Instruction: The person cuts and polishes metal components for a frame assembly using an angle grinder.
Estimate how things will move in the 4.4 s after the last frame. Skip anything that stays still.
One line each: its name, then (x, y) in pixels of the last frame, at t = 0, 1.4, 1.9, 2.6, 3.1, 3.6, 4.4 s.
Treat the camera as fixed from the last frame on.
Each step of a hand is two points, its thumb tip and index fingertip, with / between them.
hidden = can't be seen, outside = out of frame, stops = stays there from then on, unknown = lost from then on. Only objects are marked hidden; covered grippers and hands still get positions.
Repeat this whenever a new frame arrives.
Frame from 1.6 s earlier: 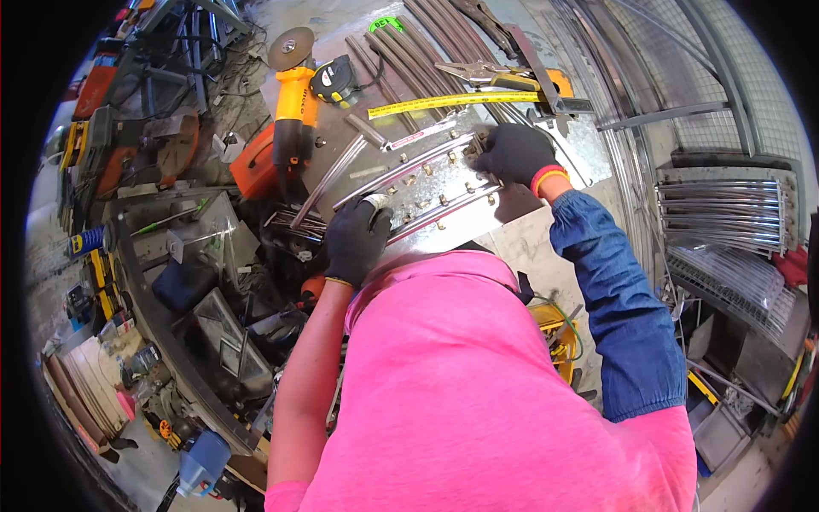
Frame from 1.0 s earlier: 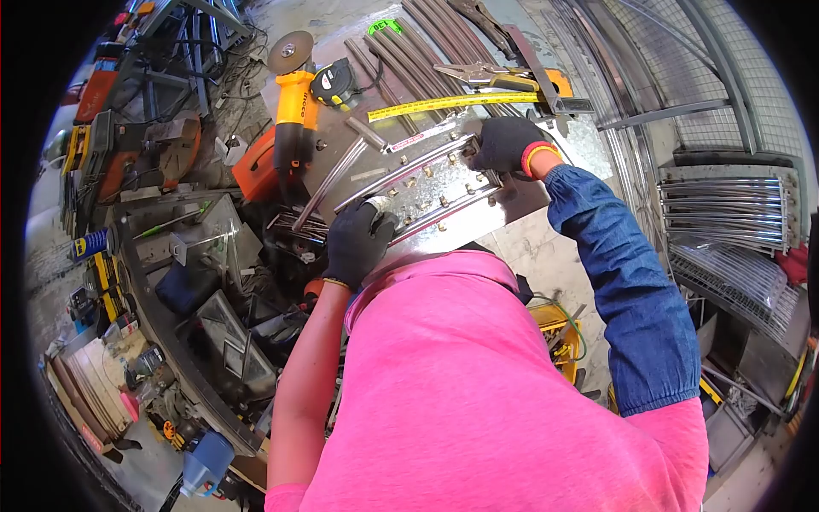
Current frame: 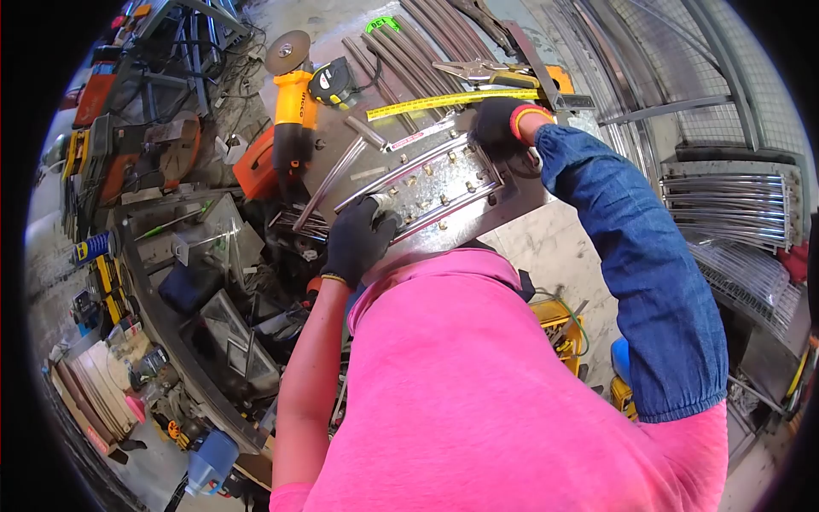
left hand: (393, 218)/(380, 214) (352, 200)/(354, 193) (350, 199)/(353, 191) (368, 192)/(369, 183) (366, 188)/(368, 182) (370, 193)/(369, 183) (406, 177)/(393, 166)
right hand: (482, 143)/(487, 133) (476, 159)/(485, 147) (481, 163)/(486, 152) (469, 143)/(476, 130) (483, 141)/(492, 129) (477, 154)/(483, 130) (473, 160)/(486, 124)

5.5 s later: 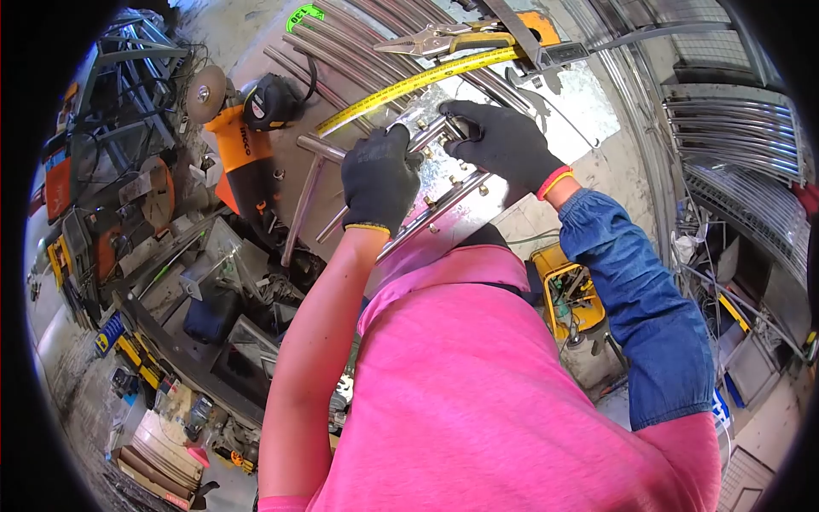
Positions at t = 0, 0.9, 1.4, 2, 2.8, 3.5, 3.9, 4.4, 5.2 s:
left hand: (410, 154)/(404, 145) (400, 258)/(390, 234) (402, 252)/(391, 226) (396, 259)/(385, 233) (384, 262)/(373, 246) (387, 260)/(371, 239) (385, 261)/(379, 240) (389, 258)/(379, 242) (430, 190)/(437, 171)
right hand: (453, 149)/(450, 111) (498, 195)/(509, 173) (492, 185)/(497, 154) (496, 178)/(498, 152) (421, 240)/(417, 224) (421, 236)/(420, 225) (467, 203)/(457, 189) (447, 202)/(432, 195) (513, 179)/(518, 161)

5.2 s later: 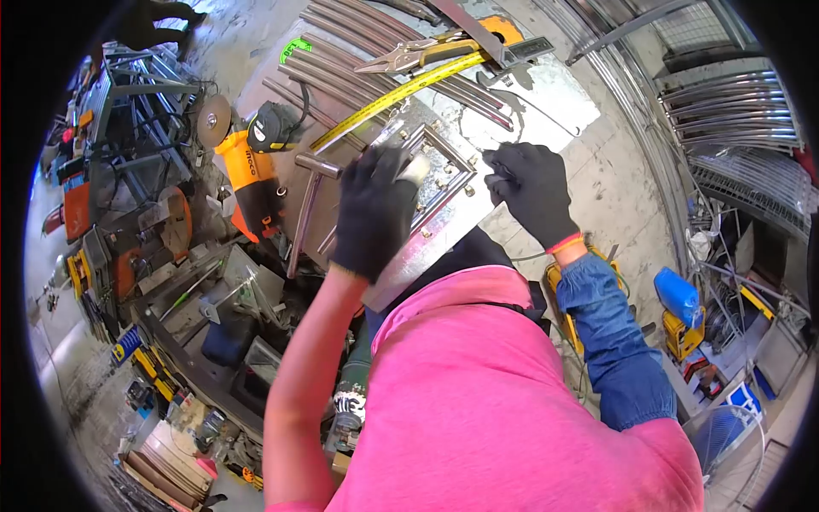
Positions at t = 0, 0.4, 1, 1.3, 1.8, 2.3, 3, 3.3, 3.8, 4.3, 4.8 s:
left hand: (411, 191)/(415, 172) (439, 151)/(446, 146) (444, 157)/(452, 148) (445, 157)/(453, 149) (381, 273)/(371, 248) (386, 272)/(372, 241) (383, 263)/(375, 252) (382, 266)/(377, 254) (383, 263)/(374, 247) (387, 264)/(378, 252) (394, 259)/(379, 241)
right hand: (495, 175)/(496, 157) (482, 180)/(483, 159) (483, 177)/(479, 151) (485, 169)/(480, 153) (456, 237)/(442, 221) (478, 209)/(475, 200) (420, 227)/(418, 220) (424, 228)/(418, 222) (417, 229)/(414, 221) (417, 235)/(413, 229) (481, 194)/(483, 175)

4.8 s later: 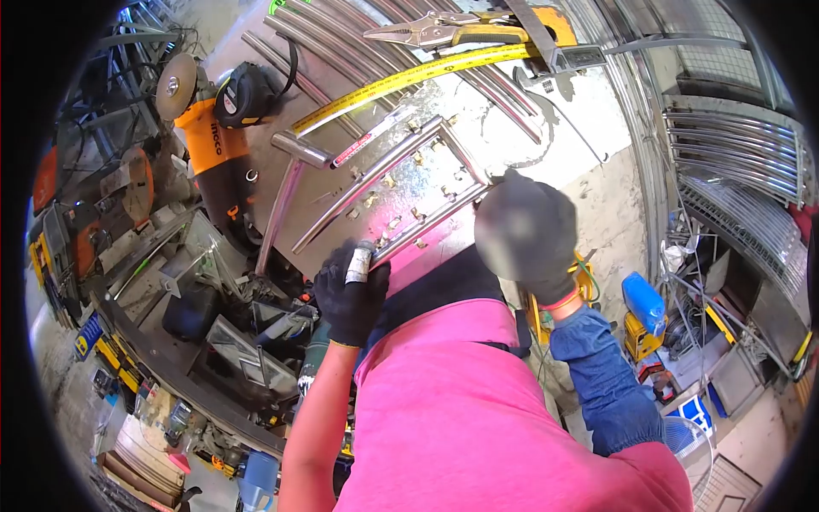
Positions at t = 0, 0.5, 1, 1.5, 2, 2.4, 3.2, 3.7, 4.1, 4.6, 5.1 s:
long steel tube: (426, 224) (431, 226) (425, 227) (412, 229) (426, 229) (437, 234) (432, 229) (410, 234) (421, 226) stops
left hand: (380, 264)/(366, 245) (381, 269)/(365, 248) (385, 268)/(364, 245) (382, 269)/(363, 251) (385, 277)/(366, 258) (388, 282)/(371, 269) (381, 274)/(364, 261) (371, 275)/(358, 257) stops
right hand: (497, 216)/(506, 196) (497, 190)/(515, 175) (511, 181)/(520, 176) (507, 184)/(521, 180) (509, 185)/(525, 176) (522, 188)/(528, 179) (514, 186)/(522, 175) (424, 267)/(404, 251) (403, 261)/(396, 252) (416, 253)/(410, 245) (412, 253)/(406, 244)

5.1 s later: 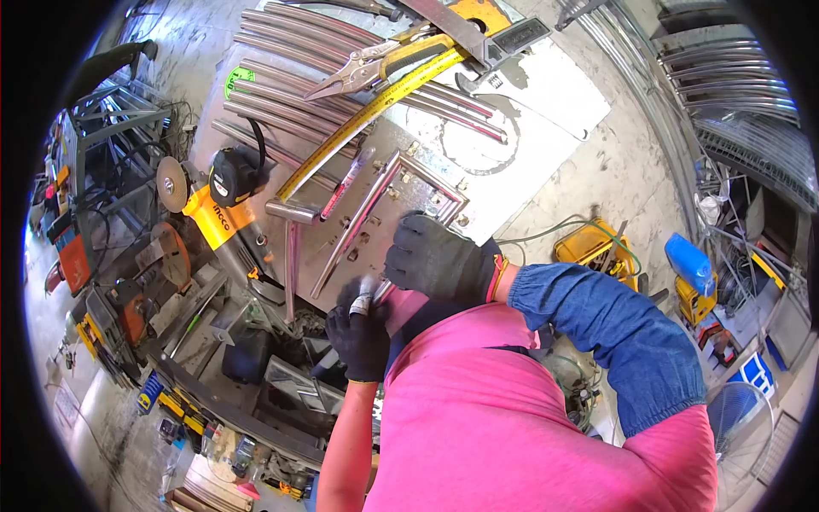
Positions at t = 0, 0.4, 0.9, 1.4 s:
left hand: (381, 305)/(364, 294) (390, 298)/(373, 283) (440, 243)/(419, 227) (440, 237)/(417, 217)
right hand: (410, 281)/(403, 273) (428, 274)/(423, 255) (460, 223)/(482, 238) (455, 210)/(459, 238)

